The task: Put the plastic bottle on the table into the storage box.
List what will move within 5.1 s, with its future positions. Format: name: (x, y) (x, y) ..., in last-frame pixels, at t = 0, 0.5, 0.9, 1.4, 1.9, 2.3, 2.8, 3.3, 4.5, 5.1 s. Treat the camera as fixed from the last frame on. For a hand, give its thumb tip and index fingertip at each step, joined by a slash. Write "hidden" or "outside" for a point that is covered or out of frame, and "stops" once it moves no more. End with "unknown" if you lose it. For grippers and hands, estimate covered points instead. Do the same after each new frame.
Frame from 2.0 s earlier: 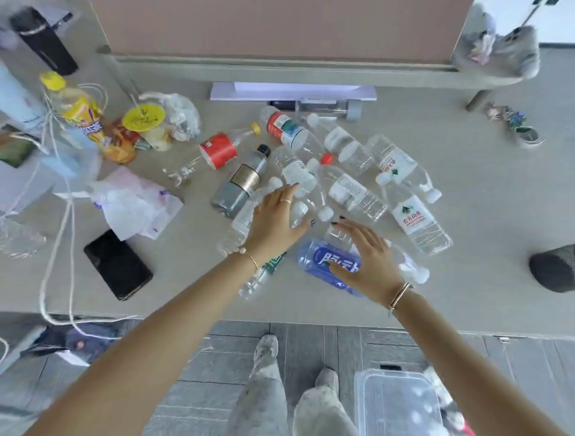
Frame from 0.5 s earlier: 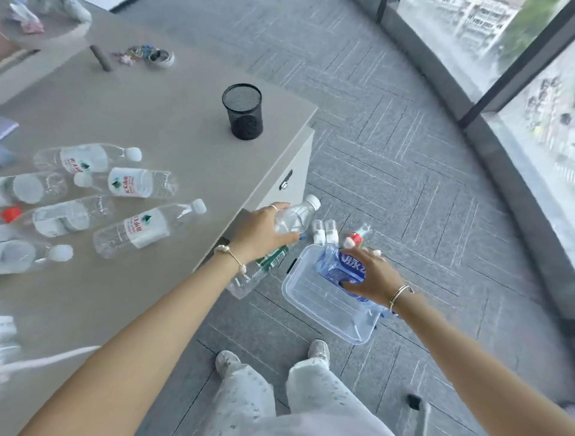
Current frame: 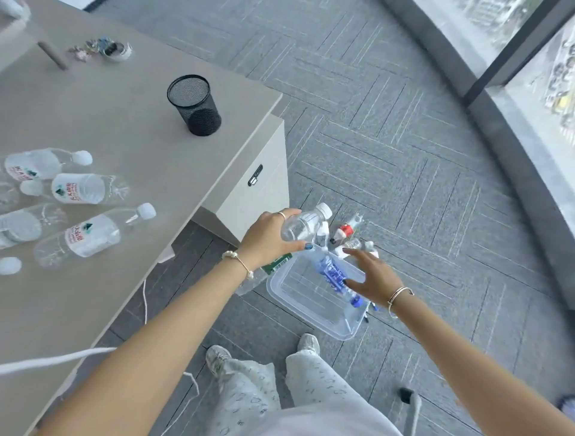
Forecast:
blue-label drink bottle: (338, 279) (317, 301) stops
green-label water bottle: (280, 252) (312, 266) (320, 268) (298, 276) stops
clear water bottle with red and white label: (92, 236) (92, 236) (92, 236) (92, 236) (92, 236) (133, 232) (170, 222) (267, 230) (331, 279) (331, 279)
clear water bottle with white label: (20, 227) (20, 227) (20, 227) (20, 227) (20, 227) (38, 229) (61, 223) (153, 201) (303, 246) (304, 294)
left hand: (311, 245)/(300, 208) (341, 283)/(353, 245) (325, 267)/(324, 226) (162, 232)/(143, 187) (18, 255)/outside (11, 235)/(0, 204) (32, 226)/(13, 190) (111, 224)/(99, 176) (330, 285)/(330, 238) (327, 286)/(323, 236)
right hand: (345, 281)/(344, 250) (396, 263)/(392, 239) (363, 261)/(367, 233) (192, 241)/(199, 202) (56, 251)/(57, 212) (77, 255)/(68, 220) (80, 239)/(77, 209) (165, 269)/(169, 227) (378, 297)/(383, 269) (361, 296)/(368, 266)

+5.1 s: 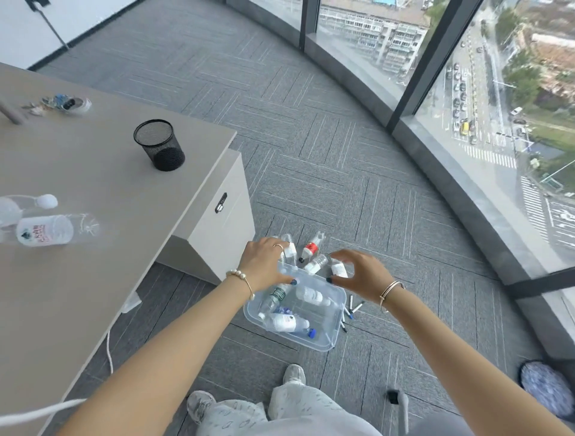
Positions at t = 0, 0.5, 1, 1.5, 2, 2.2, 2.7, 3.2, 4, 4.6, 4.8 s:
clear water bottle with red and white label: outside outside outside outside outside outside outside (173, 239) (264, 255) (288, 269) (294, 310)
clear water bottle with red and white label: (45, 230) (45, 230) (45, 230) (30, 232) (52, 240) (48, 243) (60, 259) (229, 258) (311, 291) hidden hidden
left hand: (299, 279)/(289, 239) (182, 267)/(167, 227) (9, 285)/outside outside outside outside outside (153, 255)/(147, 220) (285, 257)/(280, 228) (312, 257)/(299, 236) (300, 254)/(288, 239)
right hand: (328, 279)/(330, 255) (201, 266)/(204, 238) (44, 271)/(45, 240) outside (26, 259)/outside (21, 263)/outside (32, 279)/(11, 237) (212, 269)/(206, 227) (326, 265)/(316, 245) (350, 263)/(343, 248) (342, 264)/(336, 249)

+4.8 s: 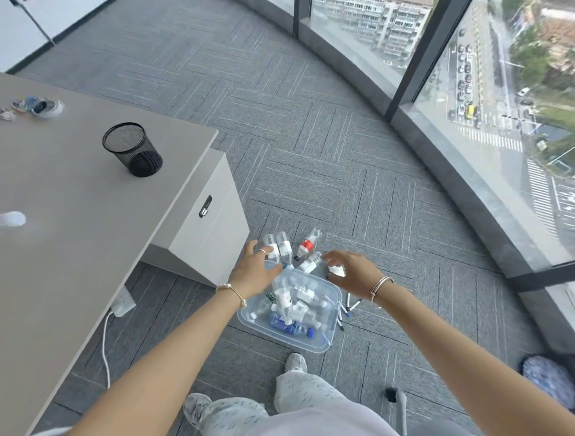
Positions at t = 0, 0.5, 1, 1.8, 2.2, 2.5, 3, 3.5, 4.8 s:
clear water bottle with white label: outside outside outside outside outside outside outside (33, 271) (253, 250)
clear water bottle with red and white label: outside outside outside outside outside outside outside (35, 257) (292, 309)
left hand: (283, 264)/(271, 247) (239, 264)/(231, 247) (55, 275)/(46, 254) outside outside outside outside outside (268, 279)/(243, 243)
right hand: (327, 274)/(320, 258) (273, 275)/(270, 254) (91, 284)/(93, 250) outside outside outside outside (33, 283)/(23, 235) (306, 296)/(300, 260)

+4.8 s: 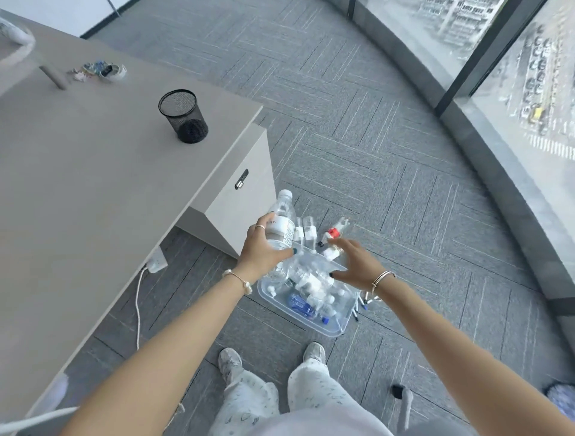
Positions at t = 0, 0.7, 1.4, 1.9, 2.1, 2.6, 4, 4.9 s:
clear water bottle with white label: (280, 227) (314, 251) (293, 282) (293, 282) hidden hidden hidden hidden
black-capped bottle with gold label: outside outside outside outside outside outside outside (214, 223)
red-capped bottle with colorful label: outside outside outside outside outside outside outside (300, 214)
left hand: (295, 251)/(275, 214) (324, 283)/(319, 231) (284, 268)/(272, 227) (182, 247)/(164, 209) (95, 245)/(70, 210) outside outside (239, 230)/(218, 194)
right hand: (329, 273)/(328, 239) (371, 273)/(368, 242) (322, 264)/(321, 233) (199, 243)/(199, 206) (112, 242)/(108, 205) outside outside (294, 252)/(289, 213)

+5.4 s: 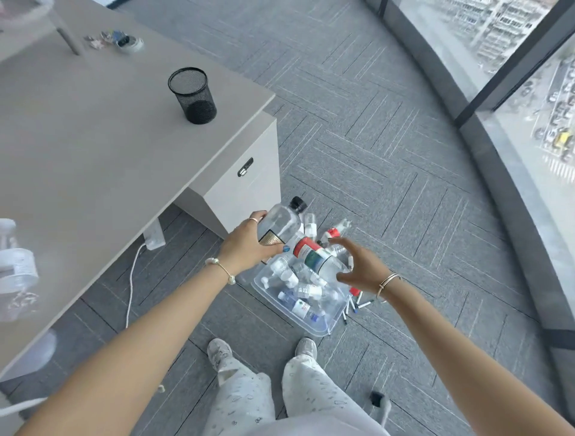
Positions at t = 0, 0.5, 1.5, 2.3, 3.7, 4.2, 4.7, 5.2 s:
black-capped bottle with gold label: (270, 239) (287, 251) (276, 287) stops
red-capped bottle with colorful label: (315, 257) (320, 276) stops
yellow-capped bottle with red label: outside outside outside outside outside (68, 239) (234, 230) (270, 241)
clear water bottle with red and white label: (13, 270) (13, 270) (13, 270) (13, 270) (47, 201) (199, 219) (317, 247) (309, 296)
left hand: (289, 247)/(265, 212) (300, 270)/(292, 228) (201, 259)/(184, 221) outside outside (35, 261)/(8, 232) (230, 253)/(212, 218) (281, 260)/(262, 228)
right hand: (336, 276)/(329, 240) (356, 265)/(346, 240) (236, 245)/(229, 222) outside outside (93, 277)/(88, 216) (282, 302)/(292, 244) (334, 279)/(337, 239)

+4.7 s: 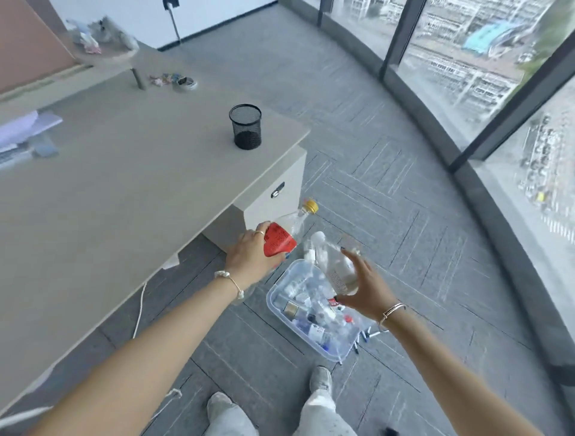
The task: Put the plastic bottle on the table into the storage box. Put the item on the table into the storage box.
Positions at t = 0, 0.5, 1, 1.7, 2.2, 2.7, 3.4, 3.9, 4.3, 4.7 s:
yellow-capped bottle with red label: (278, 240) (293, 257) (322, 283) (304, 291) stops
clear water bottle with red and white label: (338, 268) (326, 318) (326, 318) (326, 318) (326, 318) (326, 318) (326, 318) (326, 318) (326, 318) hidden
clear cylindrical bottle with gray cap: (24, 152) (24, 152) (24, 152) (24, 152) (24, 152) (24, 152) (27, 160) (109, 163) (262, 236) (327, 296)
left hand: (287, 253)/(271, 222) (326, 264)/(309, 236) (344, 283)/(342, 246) (169, 219)/(149, 197) outside outside (3, 169)/outside (84, 174)/(69, 149) (235, 242)/(239, 209) (314, 272)/(317, 233)
right hand: (333, 298)/(341, 248) (375, 282)/(376, 247) (400, 278)/(399, 247) (211, 243)/(200, 212) (36, 241)/(22, 214) (23, 165)/(13, 145) (45, 159)/(28, 140) (122, 172)/(113, 143) (266, 260)/(276, 226) (354, 291)/(367, 260)

